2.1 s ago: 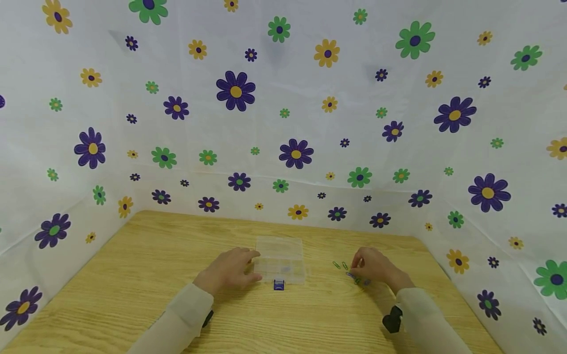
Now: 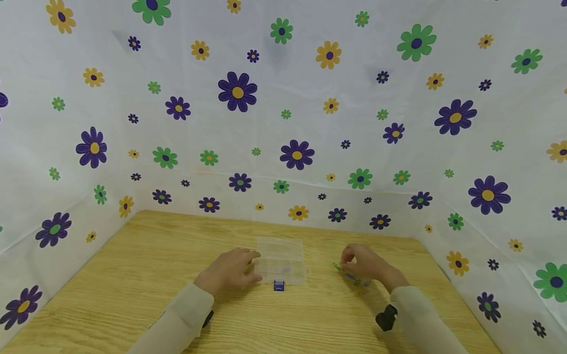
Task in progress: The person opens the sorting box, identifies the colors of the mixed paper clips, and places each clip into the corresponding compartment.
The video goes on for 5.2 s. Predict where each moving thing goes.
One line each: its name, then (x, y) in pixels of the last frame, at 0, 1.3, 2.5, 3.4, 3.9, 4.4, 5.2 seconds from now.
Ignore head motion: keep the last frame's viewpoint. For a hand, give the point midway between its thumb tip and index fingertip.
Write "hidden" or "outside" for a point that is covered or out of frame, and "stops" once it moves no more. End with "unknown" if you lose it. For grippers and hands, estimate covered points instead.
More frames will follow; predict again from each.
white paper clip: (341, 265) (332, 262) (323, 262) (314, 261) (308, 262) (304, 263) hidden
right hand: (342, 263) (331, 260) (324, 259) (315, 259) (310, 260) (306, 261) (312, 259)

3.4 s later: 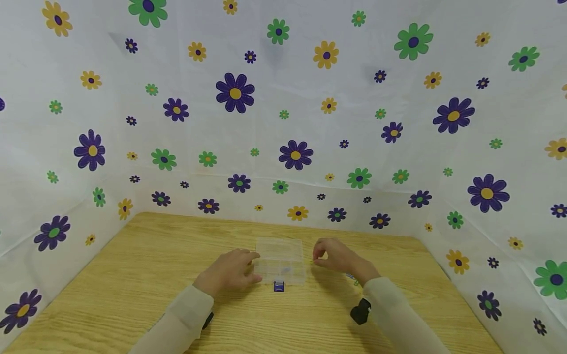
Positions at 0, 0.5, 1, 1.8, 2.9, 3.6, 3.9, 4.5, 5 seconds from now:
right hand: (315, 259) (309, 260) (306, 261) (312, 259) (343, 269) (355, 282) (358, 284) (359, 286) (361, 289)

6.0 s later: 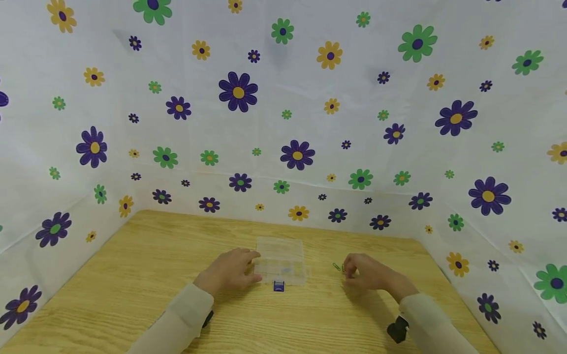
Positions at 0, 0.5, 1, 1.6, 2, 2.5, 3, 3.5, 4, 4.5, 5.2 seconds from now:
white paper clip: (344, 281) (341, 275) (336, 273) (330, 272) (324, 272) (319, 271) (316, 270) (311, 269) (308, 267) (304, 266) (300, 266)
right hand: (346, 278) (341, 271) (336, 269) (330, 268) (326, 268) (322, 268) (320, 267) (315, 266) (311, 265) (306, 263) (303, 263)

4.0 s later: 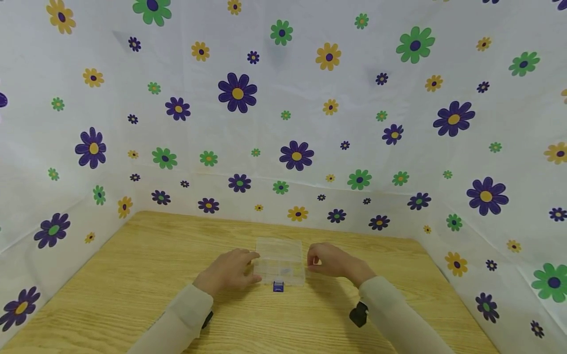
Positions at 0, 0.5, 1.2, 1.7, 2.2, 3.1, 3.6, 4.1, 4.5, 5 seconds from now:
right hand: (310, 265) (305, 264) (303, 263) (312, 262) (328, 267) (345, 274) (351, 275) (351, 274) stops

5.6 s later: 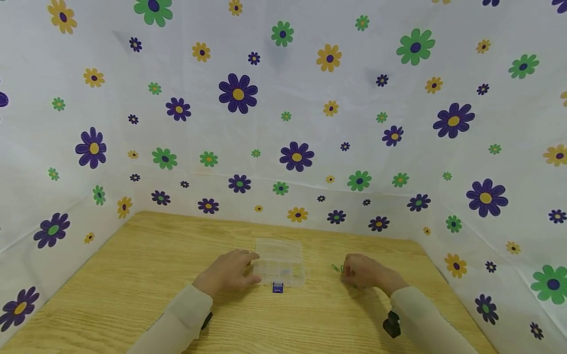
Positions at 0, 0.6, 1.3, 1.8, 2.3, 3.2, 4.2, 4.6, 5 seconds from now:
blue paper clip: (344, 278) (334, 274) (324, 269) (321, 269) (318, 269) (308, 267) (293, 265) (287, 264) (284, 265)
right hand: (343, 277) (335, 271) (326, 266) (324, 267) (321, 266) (312, 265) (297, 264) (291, 262) (288, 262)

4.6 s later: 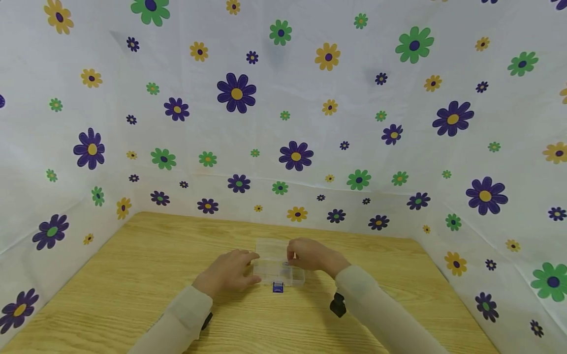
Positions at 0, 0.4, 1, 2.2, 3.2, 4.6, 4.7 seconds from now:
blue paper clip: hidden hidden hidden (367, 285) (356, 274) (323, 255) (320, 255)
right hand: (291, 262) (288, 262) (305, 258) (363, 277) (356, 265) (327, 252) (324, 252)

